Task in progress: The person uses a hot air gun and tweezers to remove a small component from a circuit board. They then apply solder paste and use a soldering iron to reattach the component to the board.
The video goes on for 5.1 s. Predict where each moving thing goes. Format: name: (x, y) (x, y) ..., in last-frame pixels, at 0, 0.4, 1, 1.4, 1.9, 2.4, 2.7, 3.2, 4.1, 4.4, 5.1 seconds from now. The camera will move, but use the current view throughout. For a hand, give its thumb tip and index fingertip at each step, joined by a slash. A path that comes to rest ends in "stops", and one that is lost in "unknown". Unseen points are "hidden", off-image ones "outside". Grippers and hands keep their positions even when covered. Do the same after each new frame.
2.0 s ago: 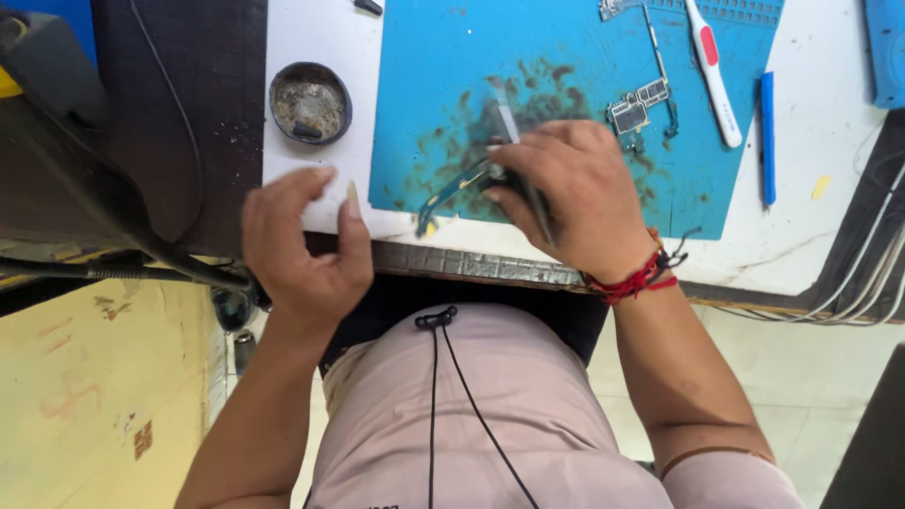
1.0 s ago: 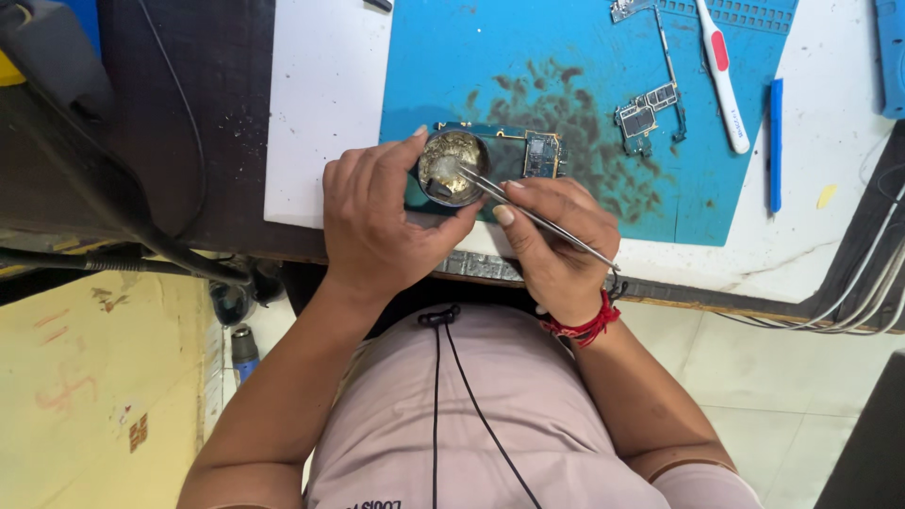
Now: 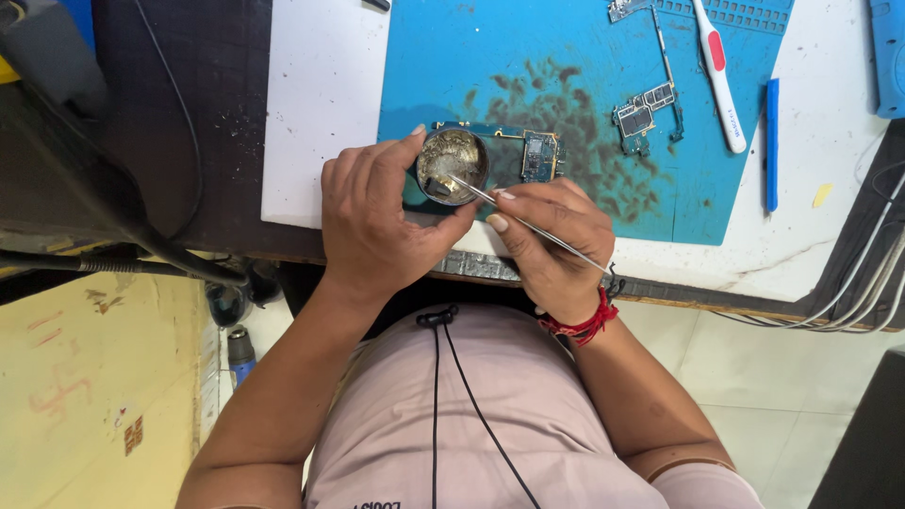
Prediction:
round metal tin of solder paste: (452, 167) (401, 91) (470, 146) (470, 150) (456, 129) (412, 52) stops
metal tweezers: (529, 225) (556, 211) (544, 208) (539, 209) (558, 208) (555, 205) (544, 204) (527, 198) stops
left hand: (473, 198)/(418, 133) (435, 140)/(369, 61) (478, 189)/(442, 104) (480, 192)/(443, 109) (471, 170)/(420, 83) (423, 161)/(403, 107) (438, 176)/(432, 130) (440, 171)/(438, 130) (440, 171)/(438, 129) (439, 171)/(437, 130) (438, 177)/(433, 138)
right hand: (494, 217)/(502, 196) (523, 210)/(534, 185) (508, 204)/(520, 180) (506, 204)/(515, 182) (525, 203)/(537, 178) (541, 197)/(536, 165) (525, 198)/(532, 180) (507, 195)/(513, 178) (504, 198)/(511, 178) stops

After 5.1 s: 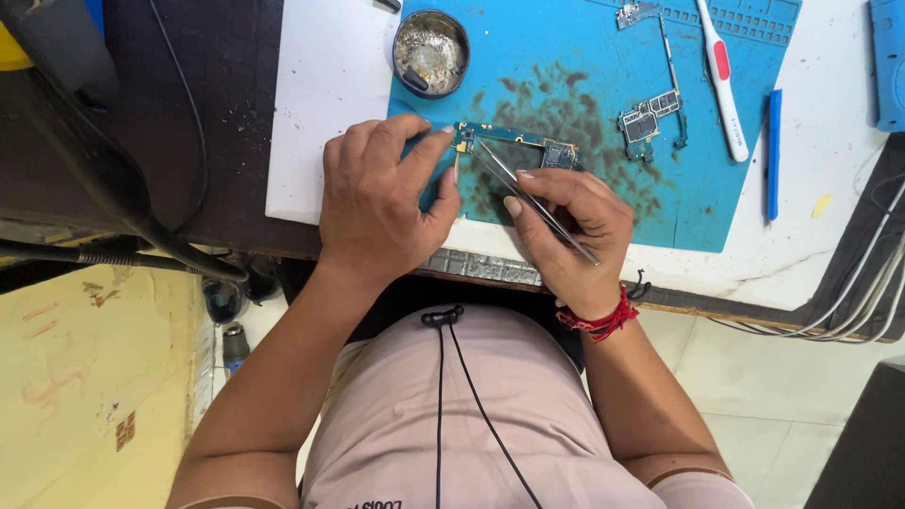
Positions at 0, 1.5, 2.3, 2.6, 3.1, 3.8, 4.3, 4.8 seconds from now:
metal tweezers: (537, 202) (531, 209) (491, 126) (490, 120) (496, 115) (514, 113) (492, 111) (493, 111)
left hand: (449, 175)/(446, 136) (451, 174)/(446, 141) (431, 151)/(410, 90) (433, 154)/(416, 96) stops
right hand: (512, 204)/(525, 182) (510, 206)/(522, 187) (466, 120)/(480, 97) (456, 100)/(468, 75) (454, 87)/(467, 61) (486, 107)/(497, 83) (469, 111)/(480, 88) (466, 111)/(478, 87)

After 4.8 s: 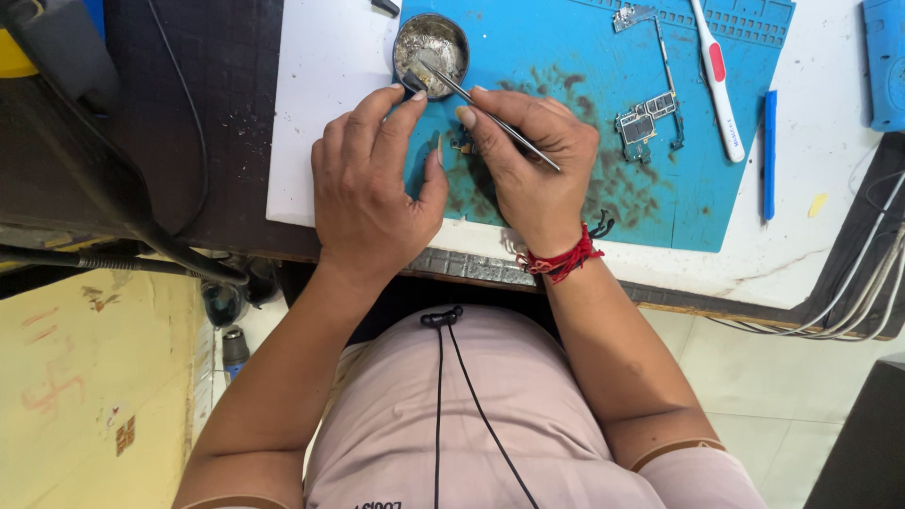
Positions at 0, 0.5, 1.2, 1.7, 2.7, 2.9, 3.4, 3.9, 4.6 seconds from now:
metal tweezers: (492, 116) (547, 186) (534, 212) (537, 209) (529, 217) (517, 223) (512, 223) (510, 219) (520, 221)
left hand: (433, 160)/(418, 100) (444, 170)/(437, 137) (452, 175)/(448, 155) (452, 175)/(448, 155) (453, 174)/(449, 154) (454, 174)/(450, 154) (453, 174)/(449, 154) (452, 173)/(448, 150) (47, 212)/(151, 186)
right hand: (466, 116)/(477, 92) (526, 187)/(535, 166) (521, 215)/(525, 196) (522, 213)/(528, 193) (519, 218)/(519, 201) (511, 227)/(508, 208) (505, 230)/(502, 209) (502, 221)/(503, 207) (508, 223)/(516, 207)

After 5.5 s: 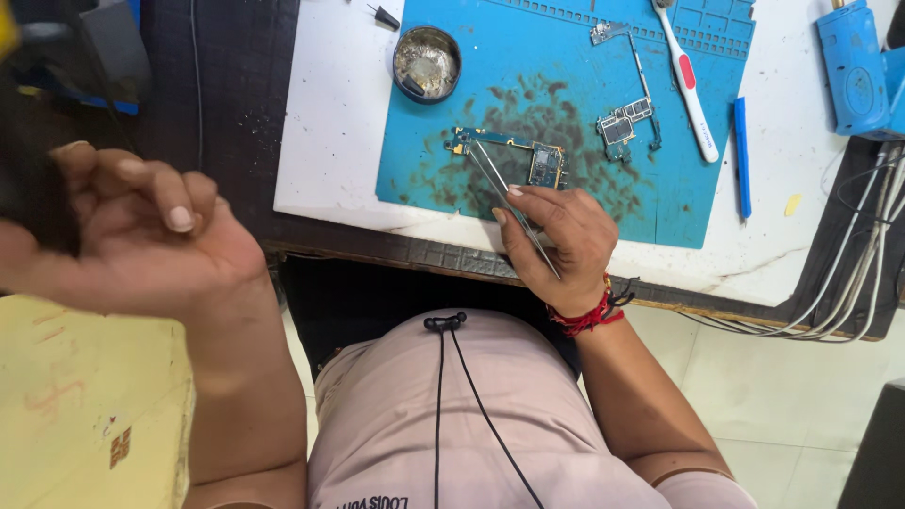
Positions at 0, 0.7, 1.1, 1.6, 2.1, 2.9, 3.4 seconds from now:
metal tweezers: (516, 211) (521, 204) (531, 202) stops
black and yellow hot air gun: (23, 163) (351, 220) (340, 180) (357, 166) (354, 173) (365, 170) (364, 172)
left hand: outside/(102, 177) (369, 199)/(339, 210) (315, 142)/(319, 183) (336, 114)/(334, 150) (328, 131)/(327, 165) (338, 128)/(335, 161) (345, 129)/(346, 169)

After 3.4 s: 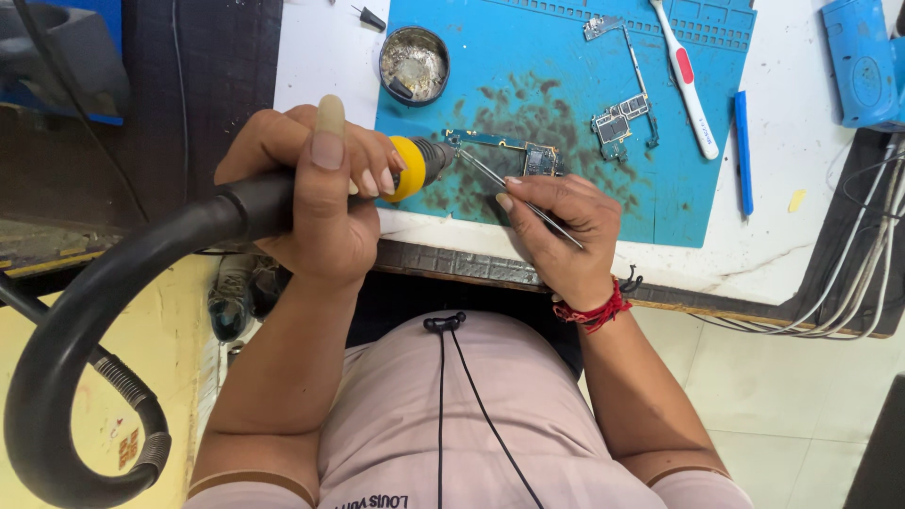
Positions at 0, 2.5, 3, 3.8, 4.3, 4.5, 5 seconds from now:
metal tweezers: (522, 199) (741, 93) stops
black and yellow hot air gun: (344, 182) hidden (39, 100) stops
dark grey soldering iron: hidden hidden hidden (636, 165) (585, 213) (606, 186) (593, 194)
right hand: (506, 203)/(512, 189) (557, 200)/(584, 174) (494, 227)/(519, 197) (640, 159)/(640, 131) (555, 186)/(554, 170) (570, 173)/(570, 158) (566, 165)/(563, 151)

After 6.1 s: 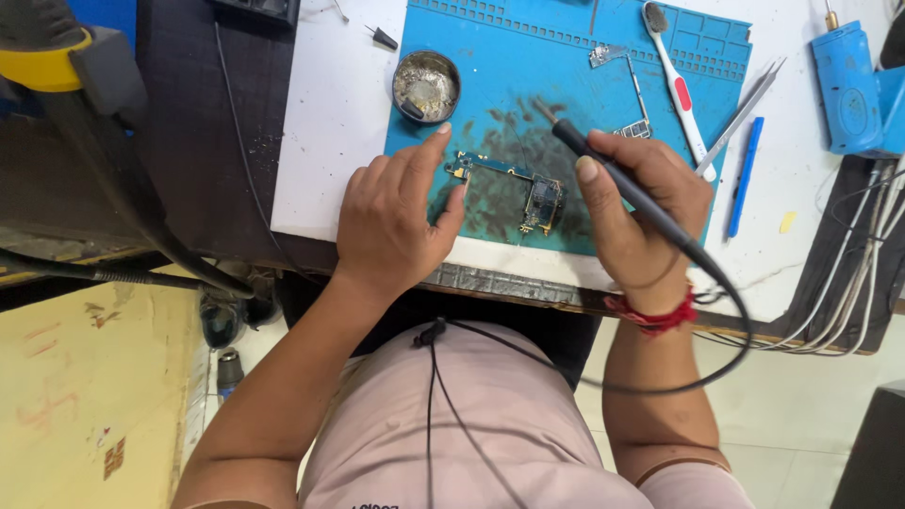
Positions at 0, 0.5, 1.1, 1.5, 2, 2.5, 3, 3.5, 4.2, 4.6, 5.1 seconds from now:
dark grey soldering iron: (622, 184) (573, 217) (568, 222) (560, 223) stops
right hand: (578, 173)/(585, 154) (547, 203)/(554, 189) (538, 207)/(550, 202) (526, 213)/(537, 202) stops

